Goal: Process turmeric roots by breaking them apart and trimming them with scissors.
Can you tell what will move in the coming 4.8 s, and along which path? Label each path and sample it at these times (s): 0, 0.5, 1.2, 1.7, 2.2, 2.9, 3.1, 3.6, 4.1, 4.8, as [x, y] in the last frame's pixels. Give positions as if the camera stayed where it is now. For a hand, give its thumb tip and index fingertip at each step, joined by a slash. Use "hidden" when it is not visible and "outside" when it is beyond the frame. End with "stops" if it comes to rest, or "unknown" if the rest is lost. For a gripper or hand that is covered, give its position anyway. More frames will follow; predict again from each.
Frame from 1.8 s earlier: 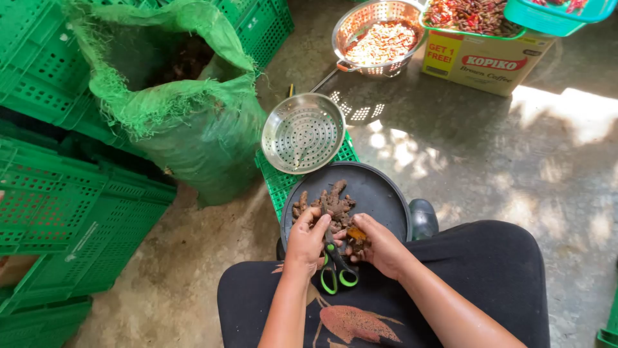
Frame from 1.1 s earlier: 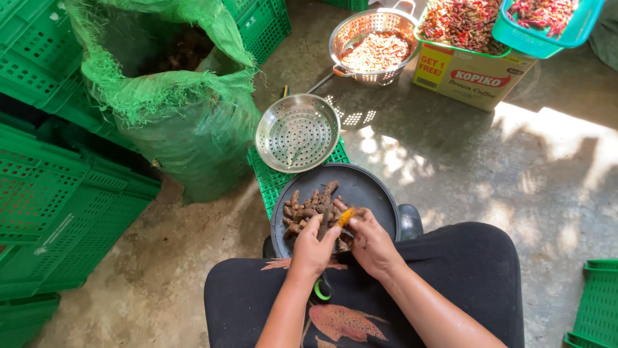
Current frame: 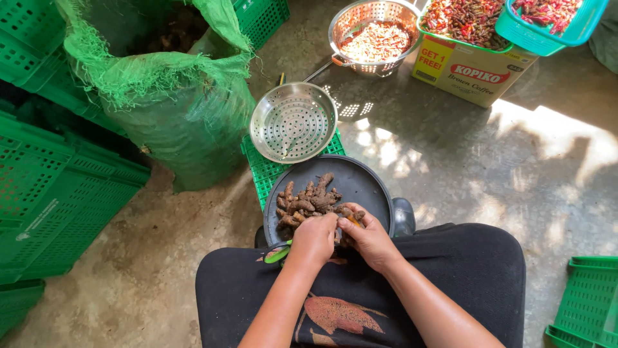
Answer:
green and black scissors: [282, 251] [284, 249] [287, 257] [268, 254] [289, 257] [291, 257] [294, 260] [293, 263] [284, 259] [282, 265]
turmeric root piece with exposed orange flesh: [349, 217] [351, 212] [352, 212] [353, 217] [354, 224] [356, 225] [360, 225] [357, 229] [350, 229] [356, 223]
left hand: [334, 225]/[332, 230] [338, 219]/[338, 224] [341, 222]/[338, 224] [318, 210]/[315, 214] [337, 217]/[333, 200] [341, 221]/[340, 206] [348, 225]/[345, 206] [347, 232]/[352, 210] [342, 230]/[338, 226] [343, 225]/[338, 226]
right hand: [337, 220]/[339, 205] [342, 216]/[343, 204] [346, 214]/[346, 192] [351, 221]/[344, 209] [364, 208]/[346, 210] [367, 208]/[354, 216] [365, 208]/[357, 208] [358, 212]/[355, 211] [361, 209]/[341, 224] [370, 208]/[343, 215]

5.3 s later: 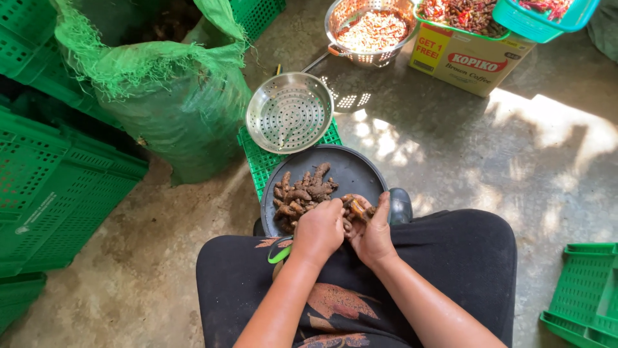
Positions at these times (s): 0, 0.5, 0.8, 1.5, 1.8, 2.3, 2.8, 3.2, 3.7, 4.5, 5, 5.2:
green and black scissors: [283, 251] [278, 254] [285, 253] [289, 259] [276, 245] [282, 254] [277, 262] [287, 269] [287, 262] [276, 237] [284, 254] [279, 254]
left hand: [344, 213]/[338, 214] [340, 218]/[335, 219] [346, 219]/[345, 220] [361, 226]/[357, 227] [342, 207]/[339, 209] [346, 210]/[341, 212] [346, 217]/[340, 216] [356, 224]/[350, 226] [360, 228]/[351, 231] [337, 207]/[335, 209] [349, 225]/[345, 228] [339, 216]/[339, 213]
right hand: [388, 195]/[348, 200] [378, 197]/[345, 199] [384, 195]/[349, 195] [389, 187]/[351, 190] [392, 187]/[352, 191] [393, 190]/[344, 194] [387, 189]/[348, 190] [374, 190]/[339, 192] [378, 188]/[347, 183] [373, 191]/[344, 195] stops

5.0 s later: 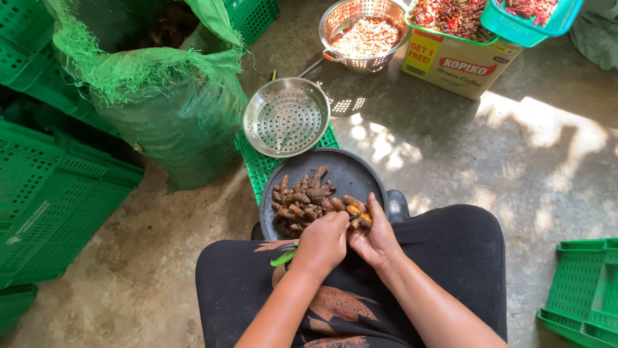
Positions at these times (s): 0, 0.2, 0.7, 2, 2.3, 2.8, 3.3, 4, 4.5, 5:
green and black scissors: [285, 257] [279, 257] [277, 249] [291, 266] [289, 263] [282, 251] [279, 263] [310, 292] [323, 300] [310, 272]
turmeric root piece with exposed orange flesh: [357, 215] [356, 214] [353, 216] [361, 205] [360, 205] [355, 209] [355, 211] [355, 216] [352, 216] [342, 212]
left hand: [349, 226]/[344, 230] [338, 218]/[338, 215] [346, 221]/[339, 224] [353, 220]/[346, 225] [354, 222]/[348, 226] [348, 216]/[345, 216] [345, 217]/[338, 225] [348, 219]/[351, 231] [364, 228]/[366, 237] [315, 217]/[316, 206]
right hand: [370, 193]/[343, 196] [369, 194]/[344, 196] [368, 191]/[338, 198] [390, 195]/[356, 187] [393, 193]/[356, 185] [367, 194]/[346, 188] [361, 195]/[343, 197] [370, 193]/[344, 202] [362, 196]/[334, 204] [355, 188]/[332, 188]

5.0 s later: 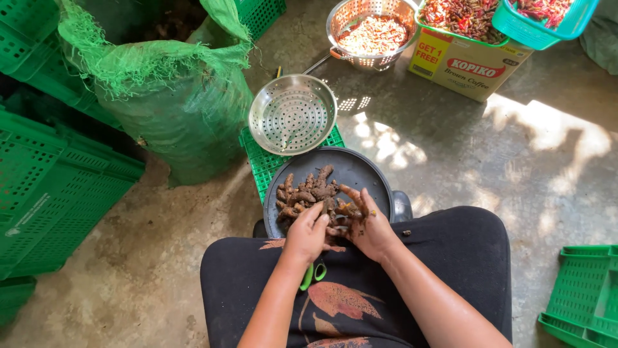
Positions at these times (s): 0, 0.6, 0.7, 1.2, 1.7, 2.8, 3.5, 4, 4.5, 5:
green and black scissors: [313, 271] [313, 288] [313, 289] [310, 291] [308, 294] [311, 243] [321, 245] [331, 267] [321, 265] [313, 246]
turmeric root piece with exposed orange flesh: [348, 212] [340, 218] [340, 217] [344, 206] [341, 215] [334, 233] [333, 247] [347, 236] [391, 206] [395, 198]
left hand: [320, 216]/[321, 205] [334, 226]/[334, 208] [331, 224]/[331, 206] [319, 222]/[322, 202] [335, 230]/[331, 204] [300, 203]/[303, 200] [309, 240]/[315, 218] [334, 259]/[331, 237] [321, 255]/[323, 232] [308, 244]/[310, 229]
right hand: [362, 188]/[338, 187] [355, 193]/[327, 195] [351, 198]/[327, 195] [340, 210]/[340, 200] [338, 224]/[340, 207] [317, 247]/[328, 230] [321, 254]/[331, 241] [341, 245]/[346, 239] [379, 218]/[384, 209] [381, 204]/[386, 197]

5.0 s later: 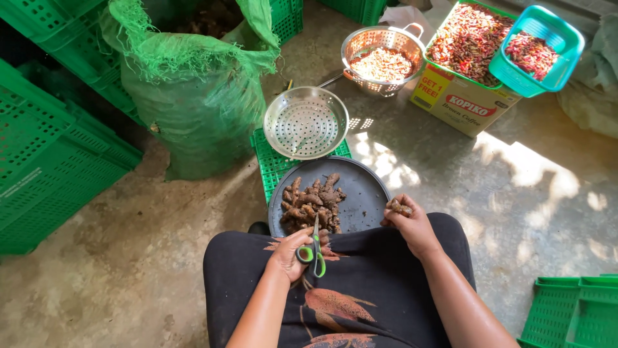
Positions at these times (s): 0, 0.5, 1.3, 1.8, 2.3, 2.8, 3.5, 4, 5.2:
green and black scissors: [315, 247] [326, 225] [330, 230] [326, 224] [323, 227] [294, 188] [302, 175] [322, 174] [318, 180]
turmeric root piece with exposed orange flesh: [399, 208] [352, 238] [351, 251] [356, 248] [352, 238] [375, 198] [365, 170] [368, 156] [367, 171]
left hand: [311, 244]/[313, 231] [326, 222]/[324, 198] [328, 235]/[334, 212] [313, 227]/[316, 214] [330, 223]/[313, 184] [313, 172]/[313, 168] [324, 167]/[323, 164] [344, 169]/[344, 169] [341, 176]/[340, 179]
right hand: [385, 212]/[390, 207] [335, 245]/[343, 243] [339, 252]/[350, 253] [343, 247]/[359, 248] [331, 246]/[345, 232] [380, 195]/[376, 189] [366, 171]/[361, 161] [357, 162]/[362, 147] [358, 174]/[359, 165]

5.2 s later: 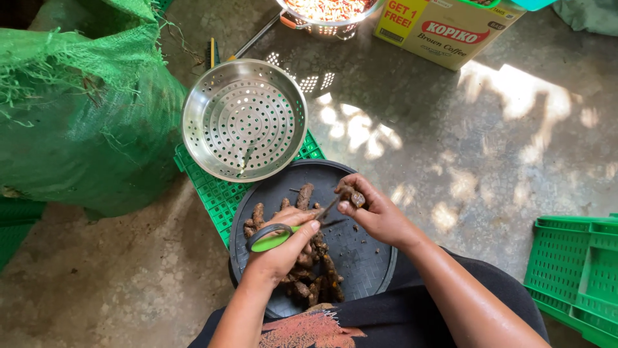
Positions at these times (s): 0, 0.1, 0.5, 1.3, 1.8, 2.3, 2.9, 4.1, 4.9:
green and black scissors: [288, 231] [289, 230] [285, 230] [279, 239] [282, 243] [271, 245] [279, 246] [285, 272] [293, 256]
turmeric root piece with exposed orange flesh: [351, 195] [349, 200] [346, 198] [354, 198] [344, 195] [345, 205] [341, 211] [346, 219] [344, 220]
left hand: [319, 221]/[317, 216] [323, 224]/[322, 217] [321, 220]/[319, 216] [311, 232]/[318, 241] [314, 231]/[325, 220] [304, 239]/[317, 236] [318, 241]/[330, 248] [317, 246]/[324, 232] [315, 241]/[318, 242]
right hand: [339, 204]/[338, 188] [336, 211]/[335, 192] [330, 211]/[330, 195] [352, 219]/[338, 192] [332, 211]/[328, 193] [338, 235]/[328, 208] [324, 237]/[325, 211] [321, 232]/[339, 224] [335, 248]/[339, 222]

